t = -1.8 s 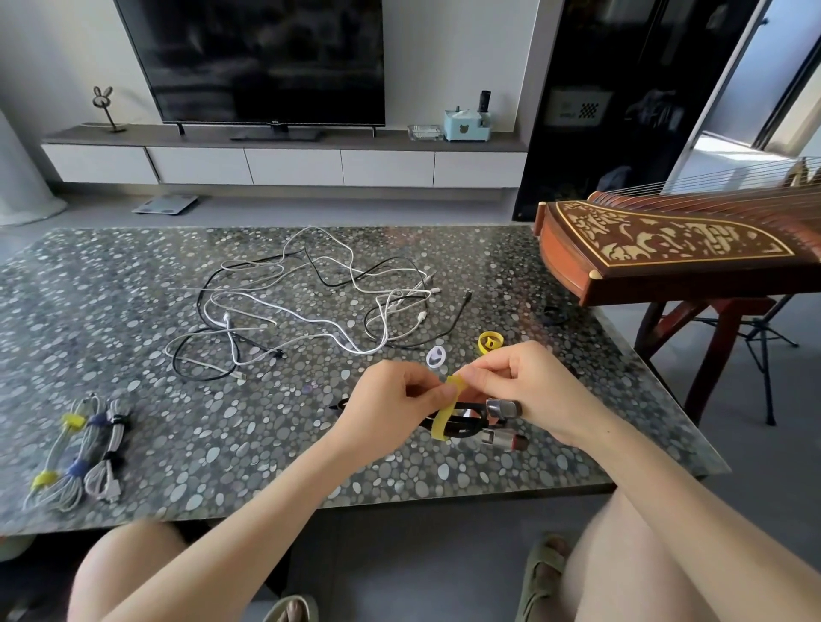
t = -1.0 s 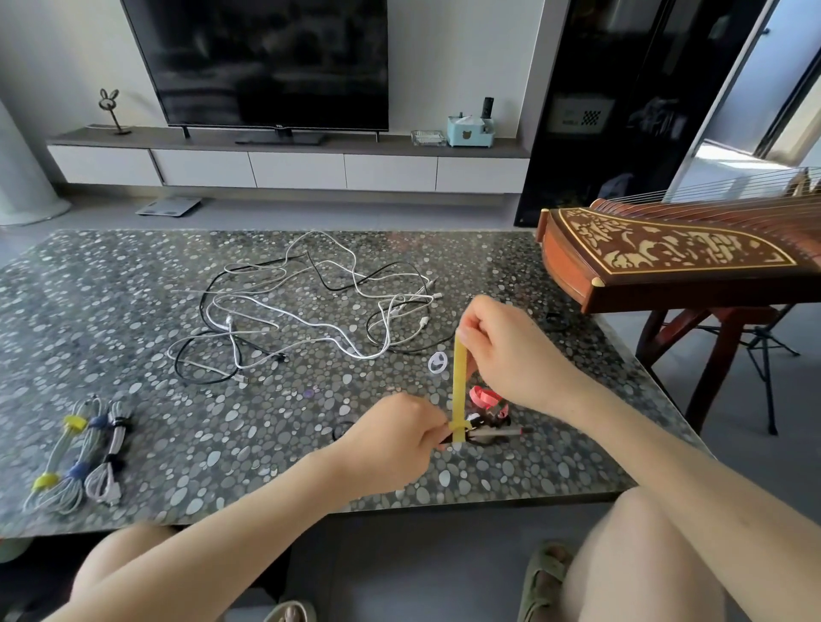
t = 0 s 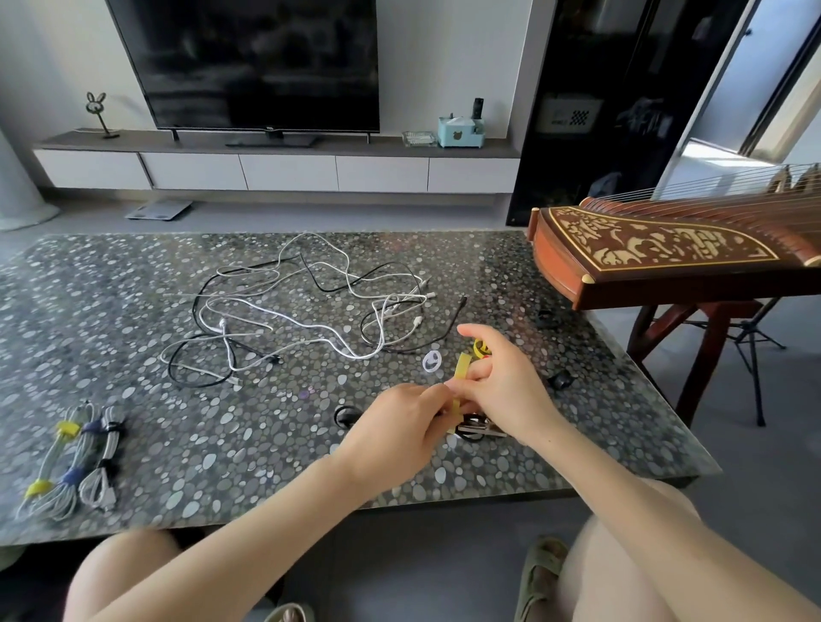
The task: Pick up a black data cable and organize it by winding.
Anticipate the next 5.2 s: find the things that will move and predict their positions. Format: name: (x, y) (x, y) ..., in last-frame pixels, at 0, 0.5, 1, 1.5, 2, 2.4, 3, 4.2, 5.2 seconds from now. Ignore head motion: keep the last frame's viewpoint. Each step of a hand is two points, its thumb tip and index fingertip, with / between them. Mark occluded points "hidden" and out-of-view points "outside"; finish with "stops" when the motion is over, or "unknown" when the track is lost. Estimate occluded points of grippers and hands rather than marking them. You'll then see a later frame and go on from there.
black data cable bundle: (462, 425) (480, 432) (425, 413) (395, 416) (421, 405) (391, 403) (419, 403) (394, 392) (401, 361)
yellow velcro strap: (459, 378) (462, 401) (446, 398) (430, 386) (442, 388) (431, 376) (463, 387) (429, 347) (425, 342)
left hand: (453, 408)/(444, 408) (454, 419)/(471, 405) (432, 396)/(439, 410) (411, 378)/(413, 385) (438, 385)/(440, 401) (413, 374)/(419, 381) (433, 399)/(426, 411) (418, 353)/(430, 364) (430, 352)/(419, 381)
right hand: (442, 382)/(453, 324) (448, 383)/(447, 370) (448, 386)/(440, 384) (443, 392)/(446, 408) (453, 390)/(456, 406) (447, 385)/(455, 415) (437, 374)/(435, 388) (448, 364)/(435, 380) (459, 344)/(439, 383)

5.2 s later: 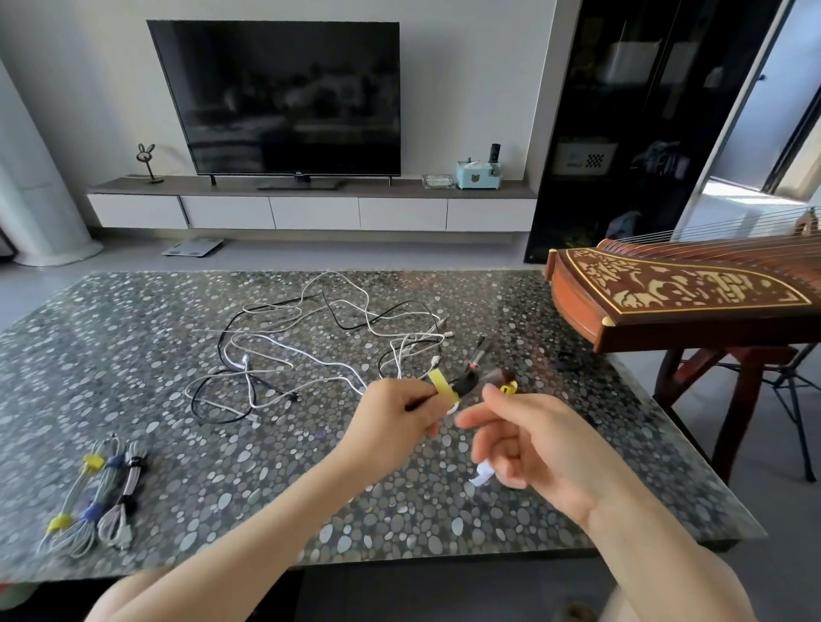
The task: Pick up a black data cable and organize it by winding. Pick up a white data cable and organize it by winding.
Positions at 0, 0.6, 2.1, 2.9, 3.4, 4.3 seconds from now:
black data cable bundle: (418, 404) (414, 419) (277, 433) (135, 467) stops
yellow velcro strap: (443, 386) (437, 379) (305, 411) (163, 459) stops
white data cable: (321, 378) (321, 378) (321, 378) (321, 378) (326, 383) (250, 92)
left hand: (447, 397)/(436, 427) (437, 383)/(446, 403) (311, 425)/(306, 436) (265, 418)/(265, 413) (282, 388)/(286, 385) (232, 127)/(290, 181)
right hand: (477, 391)/(456, 431) (444, 383)/(433, 398) (336, 413)/(359, 450) (390, 433)/(393, 450) (399, 429)/(397, 432) outside/(254, 11)

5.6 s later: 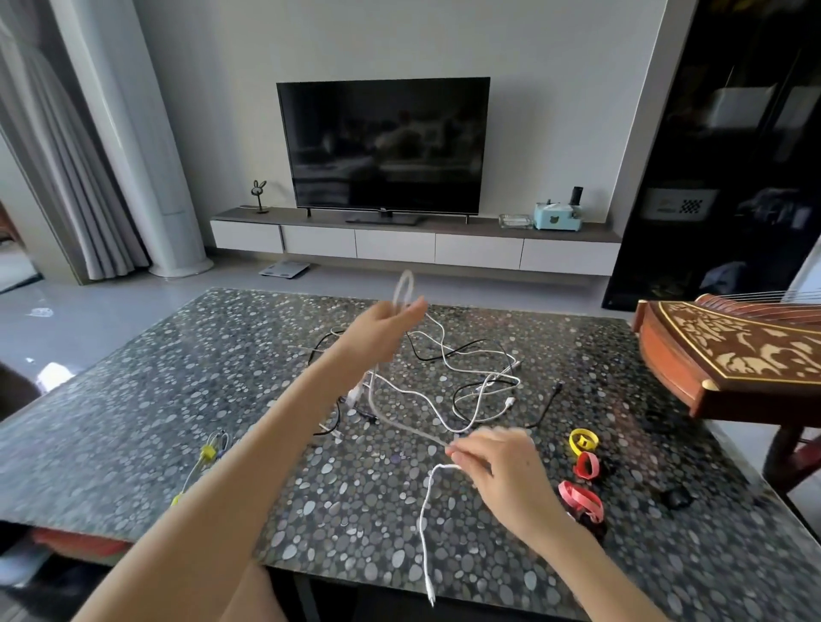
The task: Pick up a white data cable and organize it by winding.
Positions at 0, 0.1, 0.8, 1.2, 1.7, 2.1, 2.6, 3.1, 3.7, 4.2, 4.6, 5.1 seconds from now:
white data cable: (385, 410) (400, 420) (437, 425) (446, 394) (385, 347) (441, 413) (448, 443) (498, 491) (503, 608) (517, 475) (557, 460) (590, 459)
red velcro strap: (581, 499) (581, 499) (581, 499) (581, 499) (581, 499) (581, 499) (581, 499) (581, 499) (581, 499) (577, 493) (595, 453) (611, 428)
left hand: (427, 305)/(420, 329) (437, 319)/(437, 364) (462, 404)/(479, 409) (470, 374)/(470, 385) (379, 294)/(385, 304) (457, 352)/(464, 414) (480, 403)/(484, 441) (516, 487)/(491, 512) (541, 551)/(532, 587) (524, 429)/(522, 456) (582, 443)/(561, 455) (606, 454)/(596, 454)
right hand: (447, 453)/(442, 451) (446, 428)/(447, 426) (449, 365)/(454, 352) (472, 337)/(479, 317) (456, 464)/(440, 467) (463, 430)/(467, 419) (468, 407)/(480, 382) (516, 472)/(508, 491) (540, 535)/(537, 546) (574, 488)/(588, 498) (594, 448)/(588, 453) (618, 431)/(612, 430)

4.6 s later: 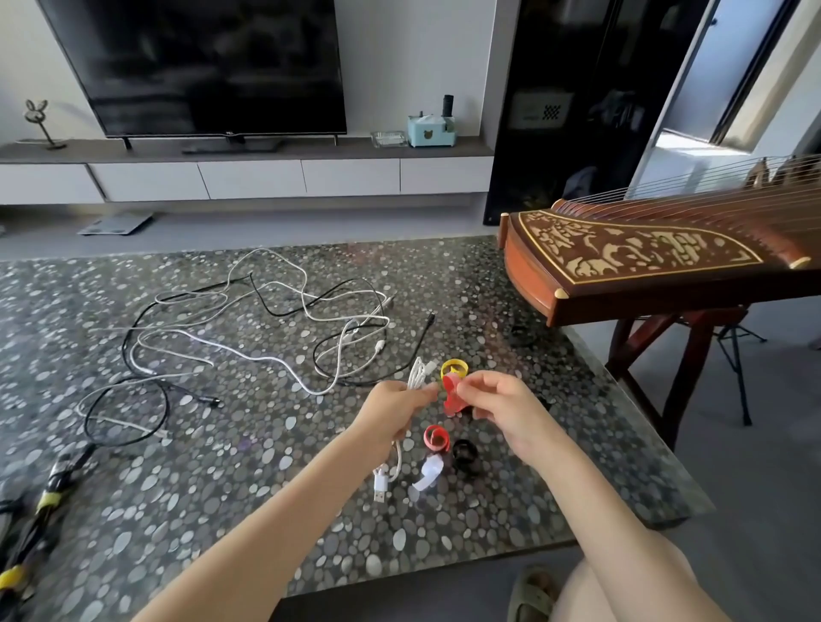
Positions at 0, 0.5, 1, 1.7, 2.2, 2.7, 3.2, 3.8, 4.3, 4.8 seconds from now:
white data cable: (400, 423) (420, 424) (349, 366) (341, 439) (364, 423) (351, 383) (339, 397) (327, 410) (335, 432) (365, 432)
red velcro strap: (453, 394) (459, 369) (411, 387) (441, 422) (389, 490) (365, 441) (357, 404) (364, 406) (359, 426) (381, 417)
left hand: (441, 384)/(422, 402) (459, 396)/(447, 401) (372, 396)/(362, 404) (362, 440)/(348, 470) (357, 405)/(357, 400) (340, 367)/(342, 375) (342, 373)/(341, 385) (353, 393)/(369, 395) (348, 398)/(366, 409) (360, 418)/(395, 415)
right hand: (453, 387)/(447, 394) (469, 369)/(463, 370) (464, 399)/(436, 381) (411, 378)/(398, 383) (359, 420)/(352, 437) (360, 423)/(343, 400) (346, 438)/(326, 423) (357, 383)/(342, 367) (358, 385)/(340, 398) (365, 362)/(372, 379)

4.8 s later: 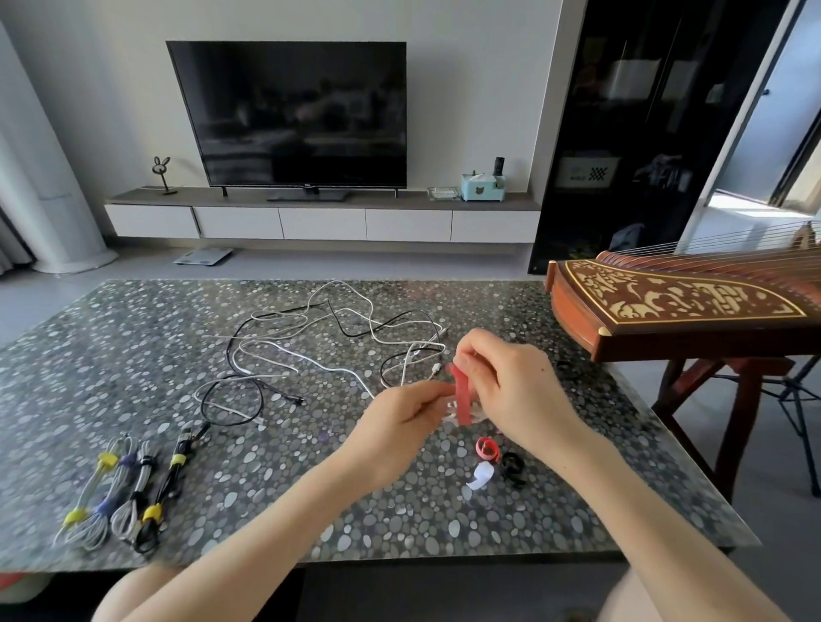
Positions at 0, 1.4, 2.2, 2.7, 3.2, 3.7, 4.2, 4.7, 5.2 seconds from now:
white data cable: (446, 408) (414, 415) (490, 379) (438, 421) (452, 405) (475, 383) (514, 433) (500, 490) (424, 517)
red velcro strap: (462, 394) (481, 421) (489, 407) (474, 412) (475, 410) (487, 408) (491, 428) (476, 451) (471, 455)
left hand: (443, 397)/(470, 398) (441, 406)/(461, 402) (474, 383)/(476, 395) (460, 394)/(459, 409) (458, 394)/(463, 408) (465, 381)/(472, 391) (485, 420)/(498, 431) (476, 477)/(476, 498) (460, 459)/(462, 464)
right hand: (454, 351)/(458, 364) (464, 409)/(483, 425) (486, 411)/(496, 440) (478, 419)/(493, 451) (478, 426)/(486, 458) (494, 425)/(494, 447) (495, 429)/(474, 404) (461, 430)/(461, 377) (491, 474)/(485, 481)

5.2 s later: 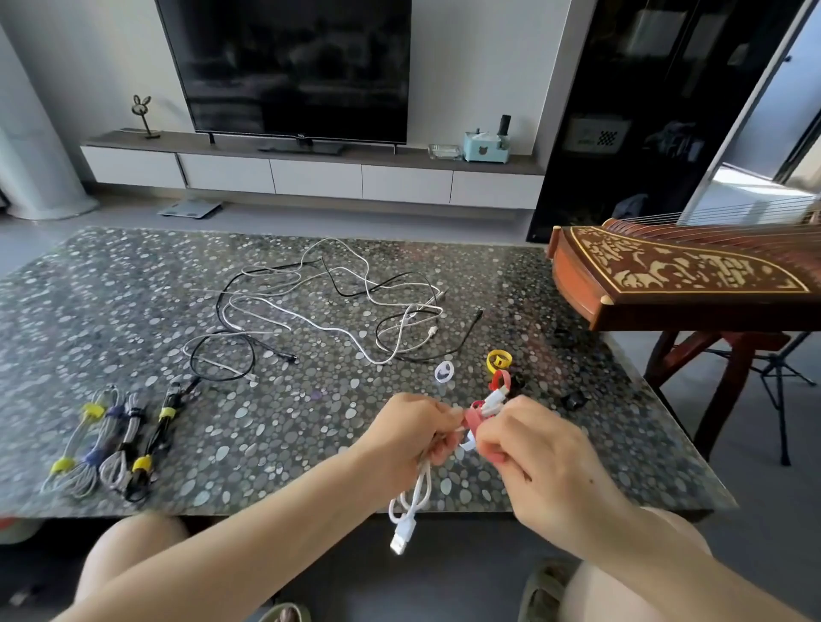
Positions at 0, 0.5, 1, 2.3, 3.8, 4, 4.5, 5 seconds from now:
white data cable: (421, 477) (423, 459) (424, 381) (411, 482) (405, 379) (394, 363) (393, 361) (401, 359)
red velcro strap: (473, 418) (473, 418) (452, 380) (457, 414) (408, 422) (395, 409) (387, 412) (394, 424)
red velcro strap: (486, 412) (486, 412) (486, 412) (486, 412) (486, 412) (481, 409) (447, 350) (437, 351)
left hand: (459, 422)/(461, 426) (470, 393)/(476, 412) (455, 401)/(443, 397) (450, 412)/(459, 422) (418, 362)/(416, 373) (406, 345)/(405, 352) (423, 337)/(397, 361) (428, 344)/(408, 385)
right hand: (492, 438)/(489, 444) (472, 441)/(468, 445) (487, 361)/(463, 397) (482, 401)/(465, 389) (487, 407)/(481, 421) (482, 396)/(467, 381) (453, 349)/(451, 363) (440, 362)/(435, 347)

